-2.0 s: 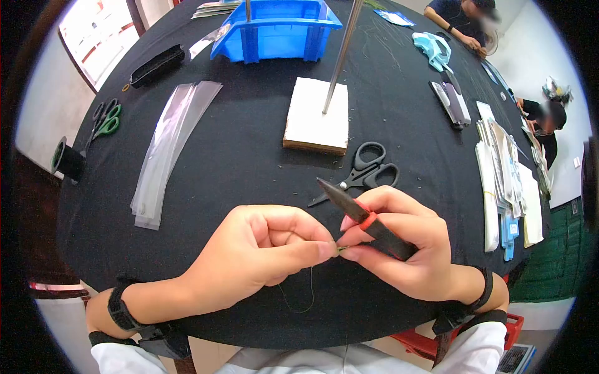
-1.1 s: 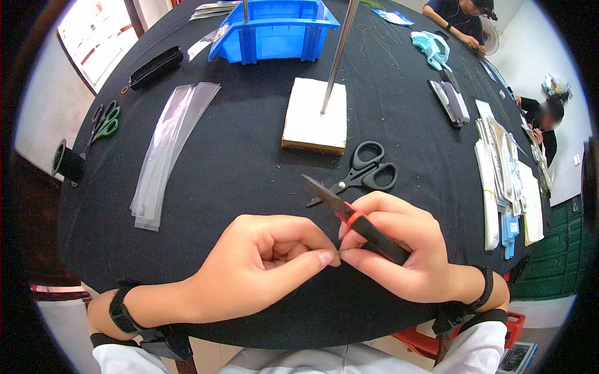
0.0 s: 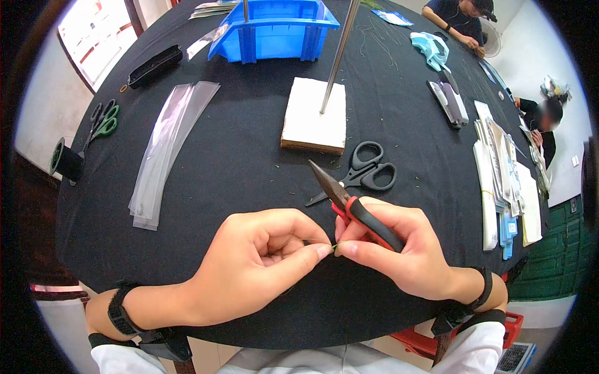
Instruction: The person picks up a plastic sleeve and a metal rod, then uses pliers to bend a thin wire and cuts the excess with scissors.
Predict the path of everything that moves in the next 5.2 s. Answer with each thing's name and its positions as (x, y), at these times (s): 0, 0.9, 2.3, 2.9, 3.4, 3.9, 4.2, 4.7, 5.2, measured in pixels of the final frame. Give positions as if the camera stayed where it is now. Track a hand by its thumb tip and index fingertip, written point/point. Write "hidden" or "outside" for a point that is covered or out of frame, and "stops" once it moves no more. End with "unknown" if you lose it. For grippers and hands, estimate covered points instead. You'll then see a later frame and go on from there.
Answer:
red-handled needle-nose pliers: (350, 206) (351, 212) (356, 220) (360, 201) (353, 211) (360, 214) (358, 206) (358, 197) (375, 138)
thin green wire: (333, 247) (308, 269) (306, 273) (250, 280) (255, 278) (259, 285) (260, 283) (258, 278) (277, 256)
left hand: (321, 254)/(322, 252) (328, 246)/(329, 247) (328, 247)/(335, 264) (284, 192)/(301, 207) (291, 201)/(308, 210) (295, 206)/(306, 221) (296, 204)/(304, 221) (295, 197)/(303, 215) (322, 136)/(331, 154)
right hand: (347, 251)/(348, 252) (347, 250)/(351, 240) (348, 251)/(343, 234) (359, 231)/(355, 200) (354, 235)/(362, 217) (349, 235)/(368, 226) (351, 226)/(368, 219) (353, 215)/(374, 211) (376, 155)/(381, 151)

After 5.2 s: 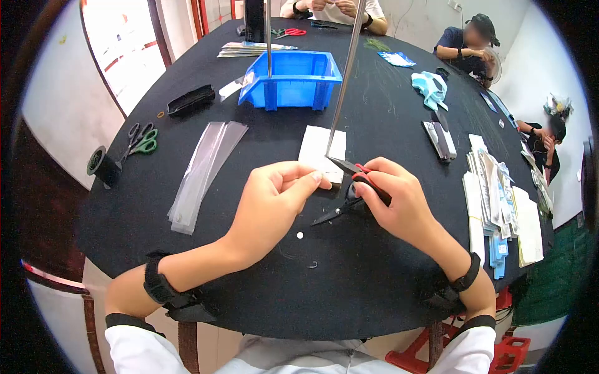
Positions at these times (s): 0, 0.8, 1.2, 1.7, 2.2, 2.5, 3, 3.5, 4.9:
red-handled needle-nose pliers: (360, 175) (361, 158) (357, 167) (357, 171) (355, 181) (359, 169) (354, 184) (359, 187) (354, 182)
thin green wire: (285, 254) (299, 243) (296, 241) (291, 244) (290, 245) (293, 240) (292, 238) (292, 235) (283, 230)
left hand: (319, 174)/(325, 186) (334, 185)/(338, 188) (335, 186)/(335, 190) (332, 187)/(332, 189) (334, 195)/(333, 200) (323, 185)/(324, 188) unknown
right hand: (361, 188)/(366, 185) (356, 179)/(349, 182) (353, 190)/(354, 180) (349, 190)/(351, 178) (351, 192)/(353, 184) (357, 189)/(357, 175) (360, 198)/(360, 186) (348, 204)/(360, 194) (354, 199)/(357, 182)

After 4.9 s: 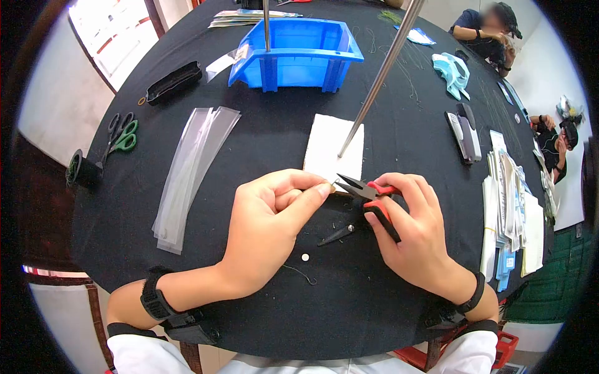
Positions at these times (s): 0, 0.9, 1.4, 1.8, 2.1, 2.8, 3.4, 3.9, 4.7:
red-handled needle-nose pliers: (375, 198) (378, 209) (379, 207) (379, 207) (379, 206) (388, 200) (383, 204) (378, 211) (376, 216)
thin green wire: (286, 266) (298, 270) (297, 269) (298, 273) (300, 274) (303, 270) (347, 201) (347, 212) (320, 196)
left hand: (324, 186)/(326, 188) (332, 196)/(337, 201) (336, 200)/(340, 213) (339, 208)/(341, 219) (341, 211)/(343, 224) (336, 203)/(332, 229) (346, 212)/(340, 243) (355, 236)/(342, 255) (329, 207)/(330, 198)
right hand: (373, 218)/(378, 199) (367, 228)/(382, 220) (370, 224)/(380, 217) (370, 222)/(377, 218) (369, 223)/(378, 219) (377, 215)/(384, 214) (372, 222)/(381, 216) (367, 228)/(375, 222) (366, 235)/(373, 228)

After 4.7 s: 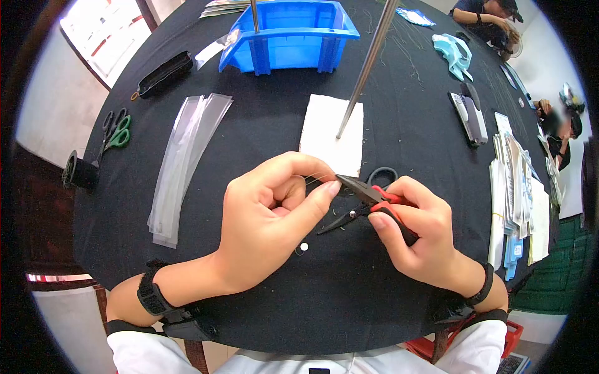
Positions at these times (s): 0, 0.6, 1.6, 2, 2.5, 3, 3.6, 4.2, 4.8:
red-handled needle-nose pliers: (379, 201) (358, 231) (348, 263) stops
thin green wire: (316, 180) (298, 172) (342, 219) (343, 222) (348, 227) (344, 226) (324, 189) (346, 189) (348, 191)
black scissors: (363, 208) (363, 208) (363, 208) (363, 208) (363, 208) (363, 208) (378, 199) (386, 216) (380, 220)
left hand: (326, 191)/(327, 181) (313, 168)/(314, 164) (349, 231)/(350, 223) (349, 235)/(353, 225) (355, 239)/(358, 227) (350, 237)/(352, 228) (338, 200)/(336, 194) (335, 192)/(337, 187) (336, 192)/(340, 189)
right hand: (369, 222)/(376, 213) (360, 248)/(374, 242) (381, 240)/(371, 236) (379, 238)/(365, 238) (376, 237)/(365, 245) (373, 239)/(373, 231) (407, 210)/(405, 190) (387, 261)/(380, 226) (381, 260)/(378, 229)

